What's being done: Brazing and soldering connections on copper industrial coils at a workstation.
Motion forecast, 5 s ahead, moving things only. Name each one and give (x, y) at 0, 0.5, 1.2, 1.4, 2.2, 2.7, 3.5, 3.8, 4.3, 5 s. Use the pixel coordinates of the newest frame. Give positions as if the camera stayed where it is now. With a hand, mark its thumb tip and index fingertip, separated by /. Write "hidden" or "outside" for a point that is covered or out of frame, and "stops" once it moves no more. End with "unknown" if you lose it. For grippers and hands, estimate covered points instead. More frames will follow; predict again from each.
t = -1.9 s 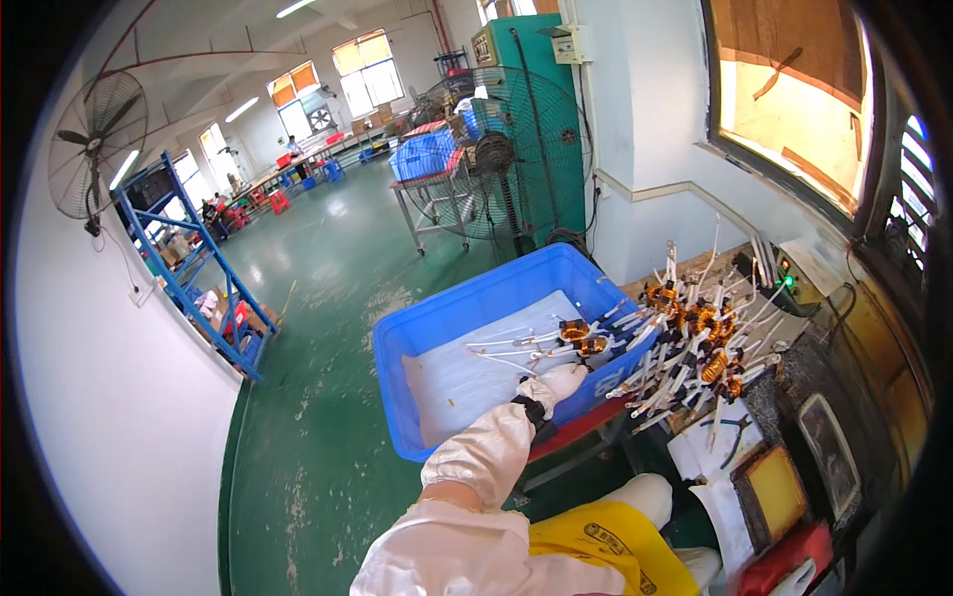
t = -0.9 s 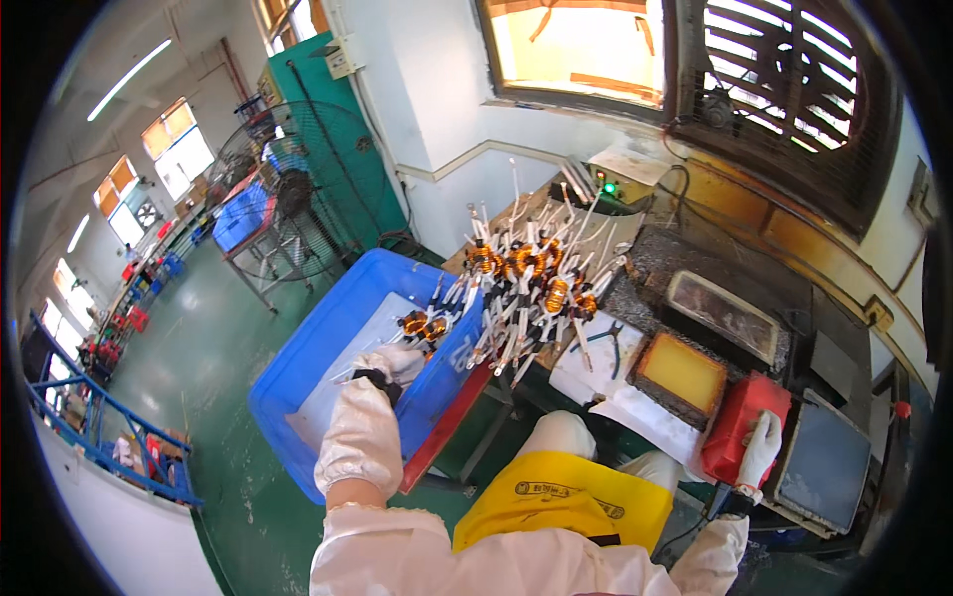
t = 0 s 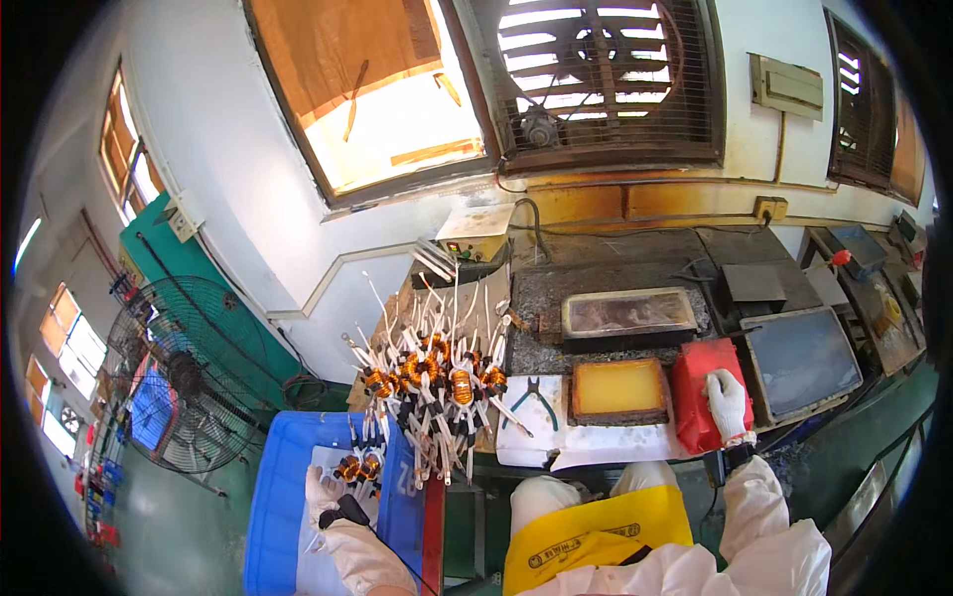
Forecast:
left hand: (308, 465)/(317, 469) (320, 467)/(324, 467) (343, 460)/(348, 456) (333, 464)/(336, 461) (324, 469)/(335, 464) (332, 473)/(336, 473) (348, 469)/(336, 463) (348, 477)/(334, 470) (363, 472)/(352, 469) (366, 465)/(348, 463)
right hand: (713, 377)/(709, 381) (714, 376)/(711, 383) (715, 373)/(712, 379) (714, 374)/(710, 379) (714, 374)/(711, 379) (713, 373)/(711, 378) (713, 374)/(710, 380) (710, 373)/(707, 379) (726, 362)/(723, 365) (675, 349)/(679, 348)

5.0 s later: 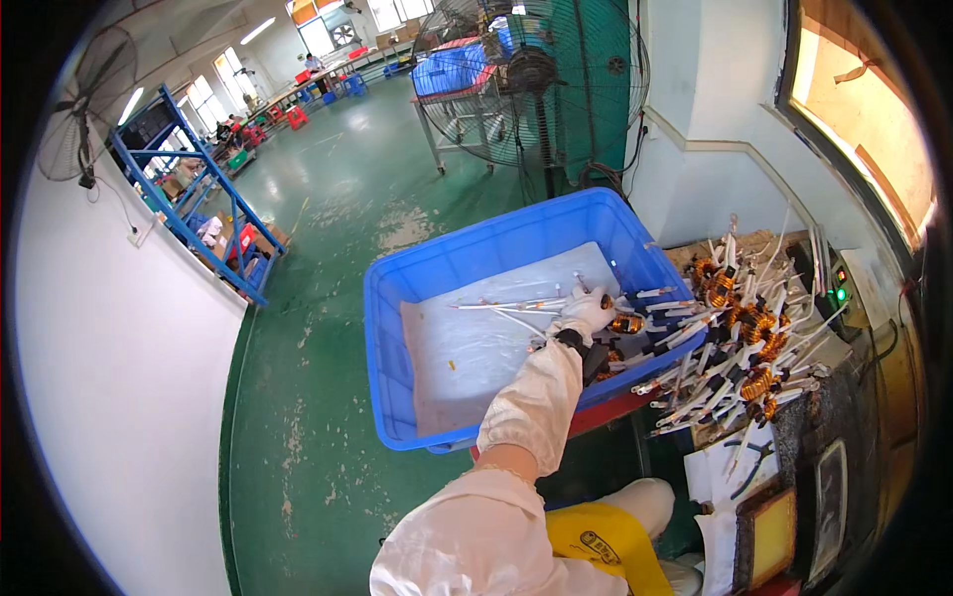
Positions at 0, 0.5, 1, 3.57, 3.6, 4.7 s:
copper toroidal coil with white leads: (600, 302) (602, 307) (581, 265) outside outside outside
left hand: (614, 311)/(601, 289) (604, 310)/(605, 299) (588, 260)/(576, 255) (659, 590)/(666, 584) (661, 586)/(667, 579) (666, 583)/(684, 575)
right hand: (794, 571)/(792, 572) outside outside outside outside outside

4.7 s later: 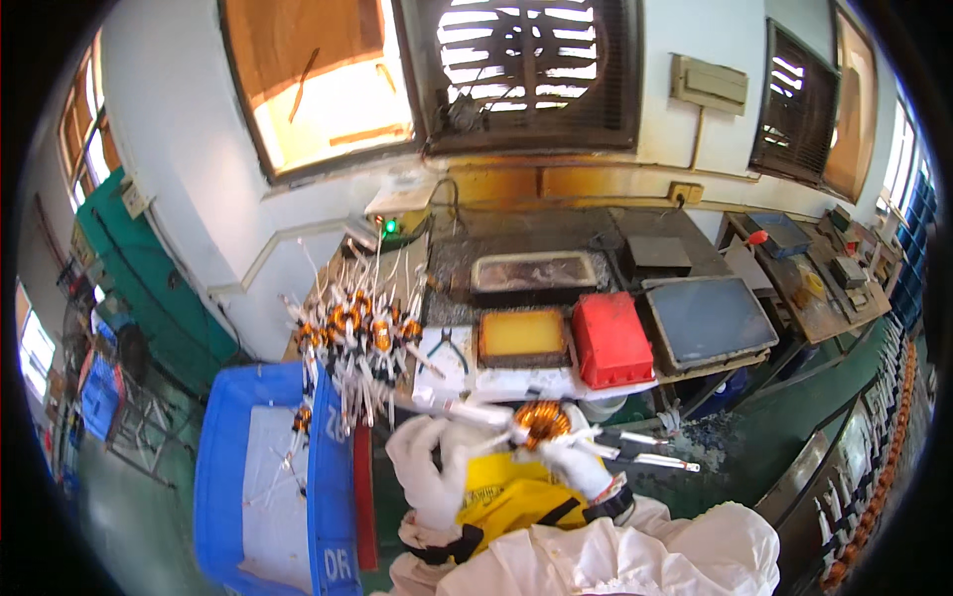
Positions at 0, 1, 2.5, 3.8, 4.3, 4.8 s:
copper toroidal coil with white leads: (542, 425) (524, 425) (548, 423) (584, 420) (578, 413) (578, 381)
left hand: (455, 443)/(441, 429) (472, 442)/(476, 426) (446, 417)/(452, 406) (354, 422)/(364, 427) (425, 404)/(445, 409) (544, 429)/(557, 446)
right hand: (543, 449)/(545, 455) (521, 454)/(523, 446) (555, 447)/(555, 436) (596, 427)/(579, 417) (592, 435)/(581, 413) (570, 403)/(574, 381)

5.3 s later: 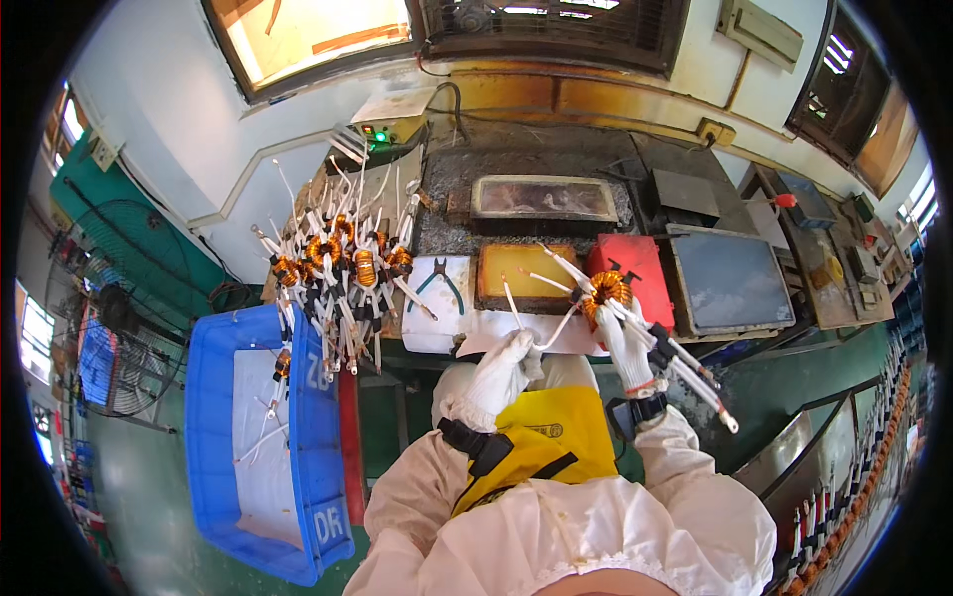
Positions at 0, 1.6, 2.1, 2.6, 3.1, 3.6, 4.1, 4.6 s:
copper toroidal coil with white leads: (606, 297) (604, 280) (604, 281) (605, 281) (612, 276) (615, 275) (629, 240) (623, 226)
left hand: (521, 337)/(535, 339) (525, 329)/(532, 326) (526, 330)/(533, 328) (527, 331)/(536, 329) (589, 342)/(593, 344) (555, 324)/(564, 324) (422, 365)/(429, 363) (313, 415)/(304, 410)
right hand: (600, 315)/(614, 293) (596, 291)/(603, 288) (597, 291)/(604, 286) (600, 291)/(606, 285) (606, 289)/(610, 289) (621, 279)/(617, 282) (649, 228)/(632, 230) (639, 213)/(629, 213)

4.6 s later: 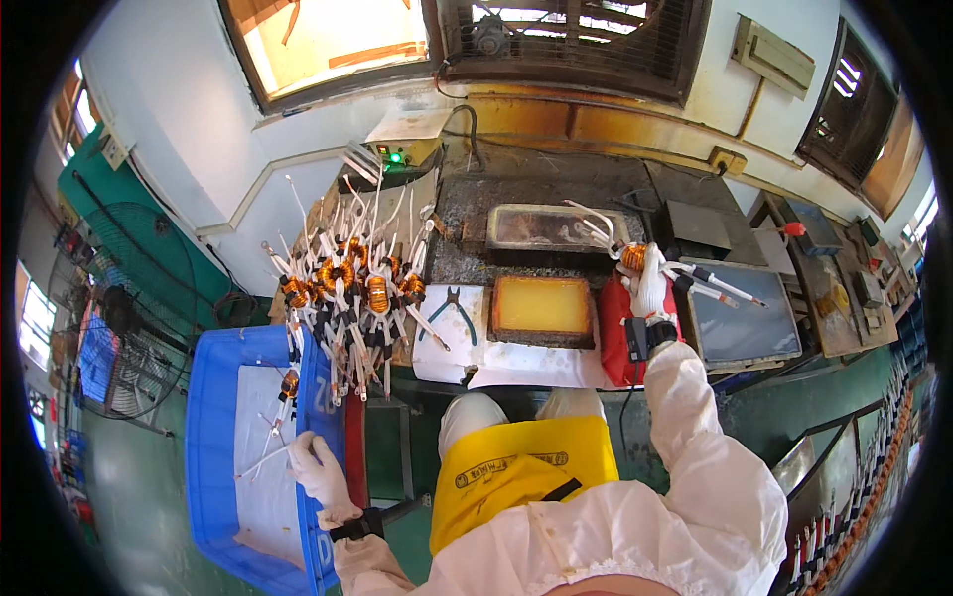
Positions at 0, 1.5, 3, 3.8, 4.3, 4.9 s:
right hand: (653, 247)/(642, 247) (648, 243)/(638, 247) (643, 236)/(636, 243) (628, 241)/(627, 242) (618, 246)/(622, 248) (611, 254)/(619, 254)

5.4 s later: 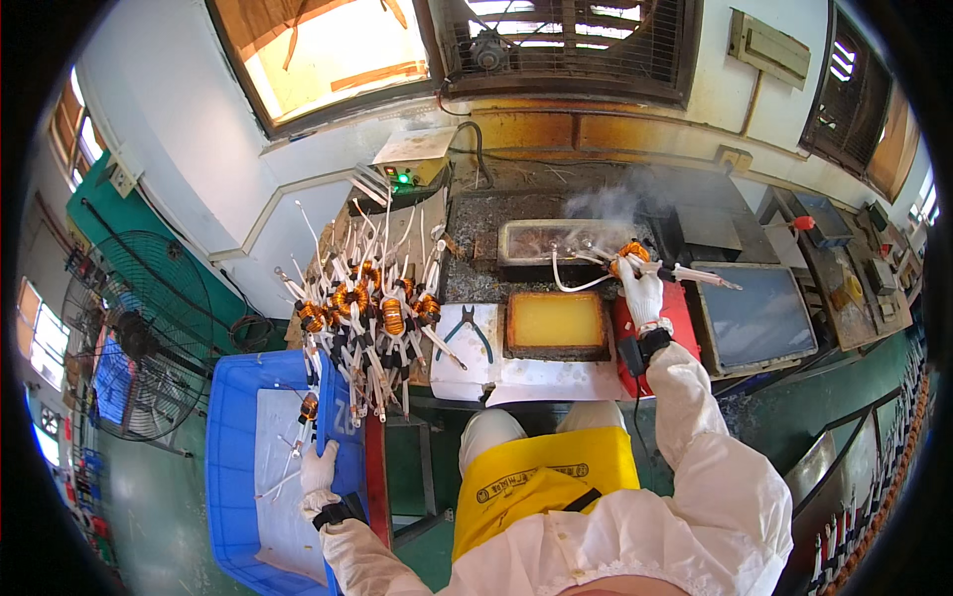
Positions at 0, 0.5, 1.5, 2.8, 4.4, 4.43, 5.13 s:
copper toroidal coil with white leads: (631, 261) (630, 261) (630, 262) (645, 255) (744, 336) (747, 341) (722, 391)
left hand: (332, 442)/(325, 447) (332, 443)/(323, 448) (331, 443)/(323, 448) (332, 442)/(325, 446) (443, 405)/(442, 396) (468, 403)/(467, 395) (721, 420)/(728, 407)
right hand: (622, 262)/(631, 265) (621, 260)/(629, 268) (621, 260)/(630, 267) (638, 253)/(645, 255) (765, 334)/(738, 318) (768, 341)/(740, 322) (737, 406)/(728, 397)

